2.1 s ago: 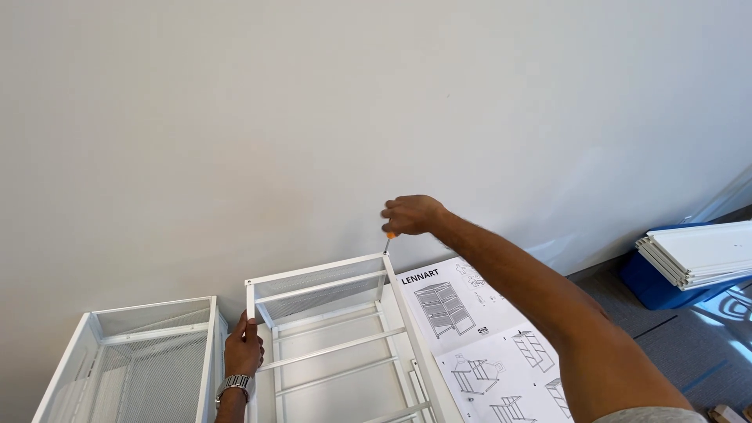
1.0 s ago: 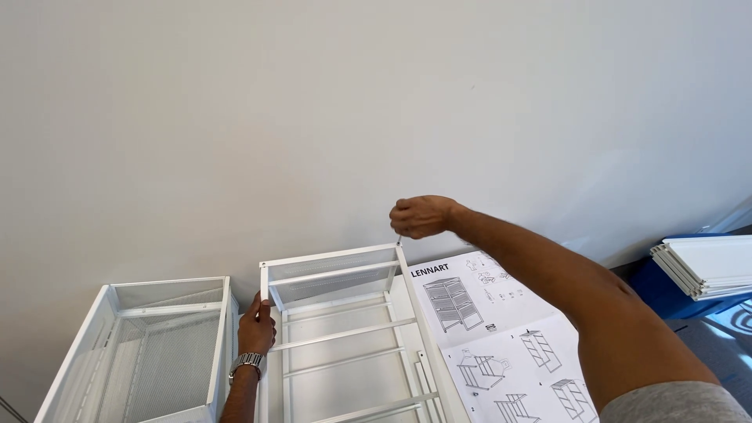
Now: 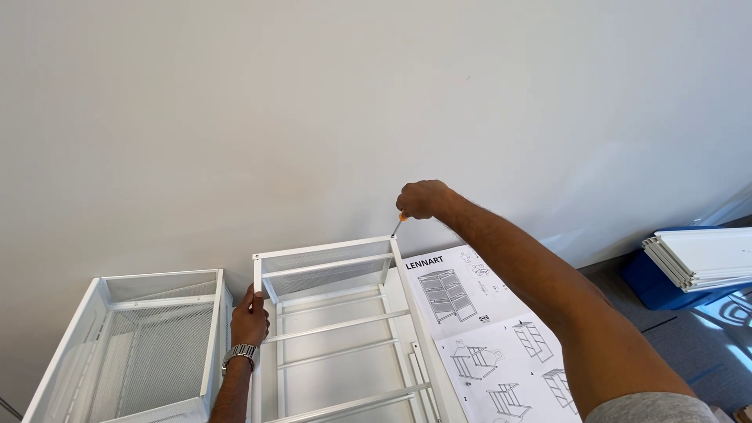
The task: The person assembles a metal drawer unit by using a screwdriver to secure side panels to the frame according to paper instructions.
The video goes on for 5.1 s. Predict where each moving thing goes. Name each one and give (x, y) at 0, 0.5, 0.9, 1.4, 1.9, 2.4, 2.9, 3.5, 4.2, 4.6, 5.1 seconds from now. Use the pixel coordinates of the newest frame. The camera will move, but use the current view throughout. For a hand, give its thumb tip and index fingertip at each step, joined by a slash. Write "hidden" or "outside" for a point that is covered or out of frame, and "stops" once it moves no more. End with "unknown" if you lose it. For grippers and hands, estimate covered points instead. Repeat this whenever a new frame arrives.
orange-handled screwdriver: (403, 217) (398, 216) (405, 215) (404, 219) (404, 219) (403, 218) (404, 221) (397, 221) (438, 249) (399, 232) (403, 232)
white ladder-like metal side frame: (341, 341) (341, 341) (340, 341) (340, 342) (342, 346) (341, 346) (341, 346) (345, 344) (341, 348) (342, 348) (347, 355)
right hand: (405, 214)/(414, 215) (402, 217)/(388, 216) (395, 195)/(404, 187) (399, 211)/(410, 207) (404, 219)/(417, 207) (410, 221)/(407, 208) (397, 213)/(408, 209) (409, 225)/(404, 219) (415, 252)/(427, 258) (389, 237)/(395, 230) (392, 235)/(394, 229)

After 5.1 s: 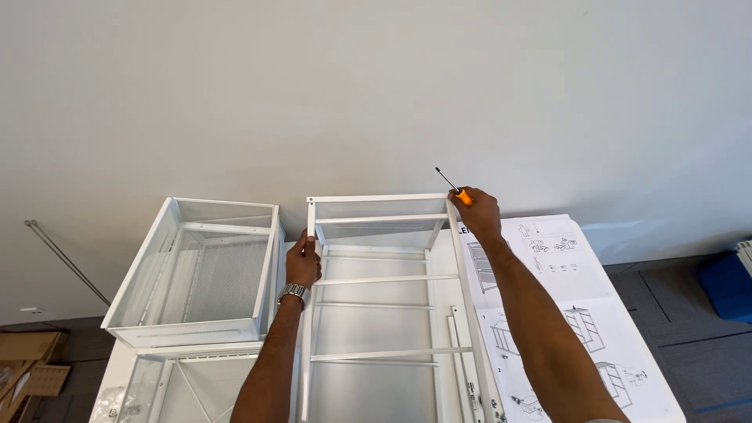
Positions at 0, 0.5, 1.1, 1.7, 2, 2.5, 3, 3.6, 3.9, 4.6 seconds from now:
orange-handled screwdriver: (462, 195) (463, 194) (471, 230) (469, 259) (476, 318) (483, 351) (465, 360) (451, 351) (447, 348) (451, 339)
white ladder-like metal side frame: (387, 309) (388, 306) (385, 307) (386, 329) (383, 335) (392, 343) (382, 358) (377, 347) (374, 343) (380, 338)
left hand: (310, 237)/(309, 231) (311, 240)/(311, 231) (309, 237)/(308, 230) (309, 254)/(310, 247) (315, 260)/(315, 254) (314, 264)/(312, 256) (318, 326)/(311, 316) (320, 315)/(313, 312) (317, 315)/(310, 312) (323, 320)/(315, 313)
right hand: (449, 197)/(453, 191) (461, 199)/(457, 192) (454, 226)/(451, 236) (454, 253)/(453, 265) (460, 308)/(460, 309) (471, 343)/(464, 354) (454, 352)/(448, 354) (438, 347)/(444, 348) (433, 343)/(440, 344) (441, 335)/(444, 338)

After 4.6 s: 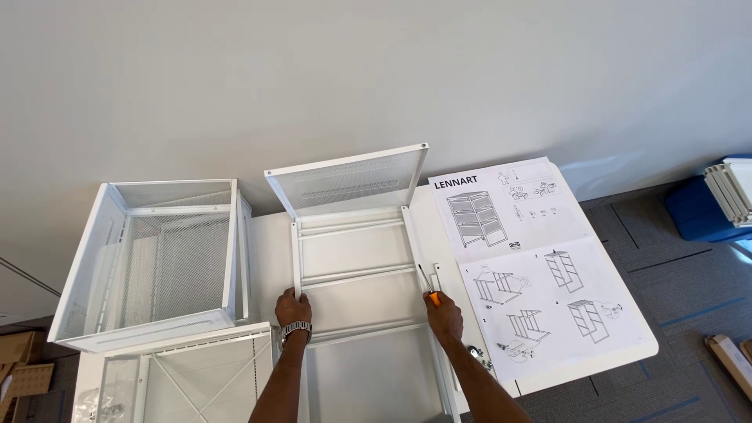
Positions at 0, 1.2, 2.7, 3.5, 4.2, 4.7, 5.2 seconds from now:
orange-handled screwdriver: (434, 297) (448, 269) (433, 107) (437, 106) (454, 133) (476, 232) (492, 306)
left hand: (304, 292)/(294, 286) (343, 212)/(344, 192) (395, 154)/(393, 146) (395, 153)/(392, 147) (395, 156)/(392, 149) (394, 161)/(391, 148) (365, 157)/(353, 134)
right hand: (424, 294)/(427, 296) (442, 267)/(453, 266) (421, 107)/(432, 96) (429, 106)/(439, 100) (446, 129)/(456, 124) (471, 229)/(477, 226) (485, 297)/(496, 303)

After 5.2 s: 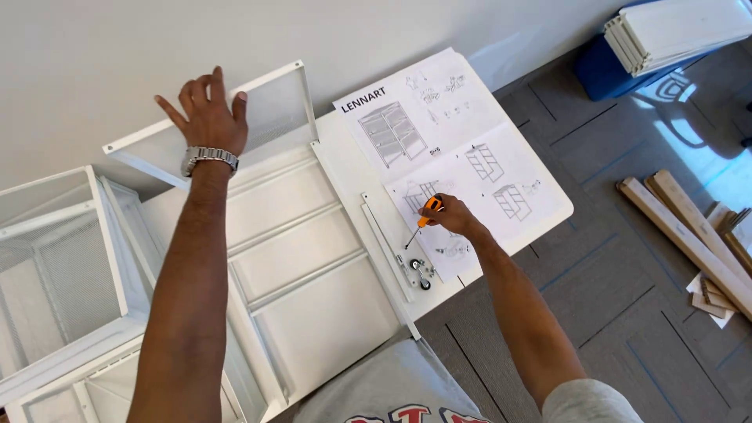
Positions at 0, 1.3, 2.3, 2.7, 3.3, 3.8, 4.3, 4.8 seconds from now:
orange-handled screwdriver: (425, 217) (457, 225) (482, 252) (488, 261) (458, 244) (466, 237) (460, 235) (422, 240)
left hand: (242, 96)/(218, 69) (241, 113)/(216, 82) (207, 139)/(176, 95) (180, 155)/(138, 117) (157, 179)/(104, 148) (168, 185)/(106, 156) (169, 184)/(109, 160) (219, 252)/(188, 238)
right hand: (418, 211)/(429, 213) (455, 216)/(459, 219) (487, 244)/(487, 246) (494, 253)/(495, 258) (465, 235)/(468, 240) (468, 226)/(473, 231) (466, 229)/(468, 232) (431, 237)/(419, 236)

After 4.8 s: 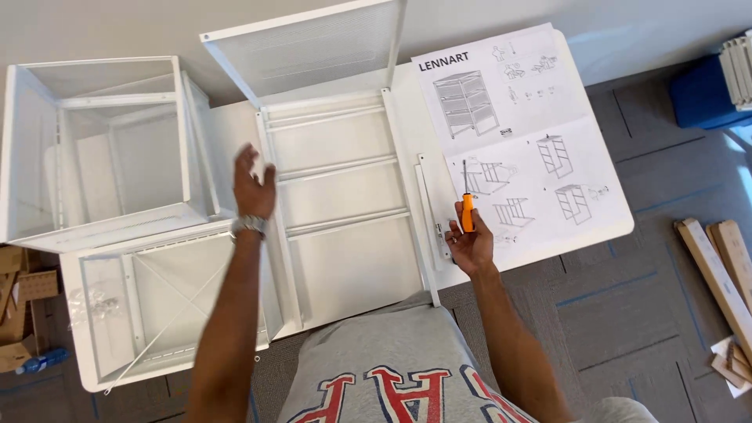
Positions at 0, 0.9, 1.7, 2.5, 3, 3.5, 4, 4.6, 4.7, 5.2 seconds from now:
orange-handled screwdriver: (466, 209) (425, 233) (423, 236) (426, 239) (425, 249) (425, 244) (426, 253) (435, 268) (439, 272) (431, 274)
white ladder-like metal side frame: (343, 201) (344, 205) (344, 203) (345, 209) (346, 215) (344, 214) (346, 214) (350, 228) (351, 231) (339, 229)
left hand: (271, 166)/(246, 144) (295, 248)/(278, 232) (288, 247)/(276, 229) (292, 258)/(280, 239) (292, 260)/(279, 246) (293, 266)/(277, 243) (294, 274)/(282, 263) (295, 283)/(284, 273) (297, 287)/(284, 278) (282, 292)/(271, 287)
right hand: (478, 208)/(465, 205) (411, 235)/(423, 232) (412, 238)/(419, 231) (418, 245)/(426, 237) (417, 250)/(427, 242) (412, 245)/(423, 239) (414, 260)/(426, 253) (425, 271)/(434, 262) (428, 275)/(438, 266) (420, 272)/(429, 262)

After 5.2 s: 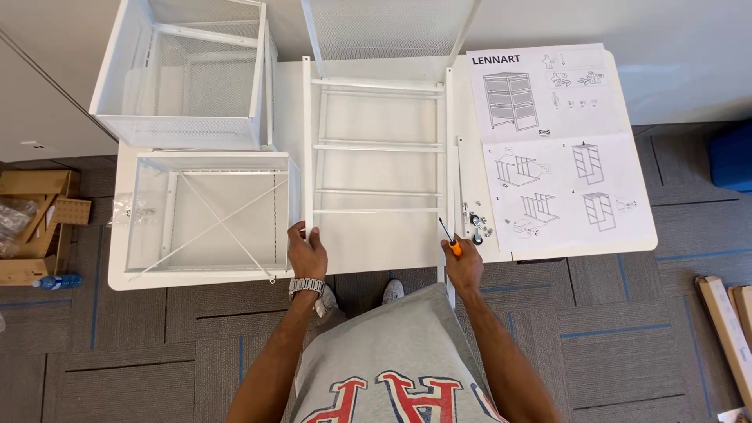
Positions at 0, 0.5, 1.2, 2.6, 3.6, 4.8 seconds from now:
orange-handled screwdriver: (454, 247) (452, 245) (456, 251) (342, 224) (291, 172) (303, 178)
white ladder-like metal side frame: (377, 182) (377, 190) (379, 193) (214, 141) (185, 106) (207, 120)
left hand: (314, 229)/(303, 222) (315, 227)/(307, 225) (318, 231)/(309, 228) (123, 217)/(107, 202) (116, 155)/(112, 143) (142, 170)/(147, 167)
right hand: (443, 241)/(453, 236) (439, 242)/(448, 242) (444, 248)/(453, 243) (326, 212)/(329, 206) (276, 165)/(286, 182) (282, 177)/(300, 168)

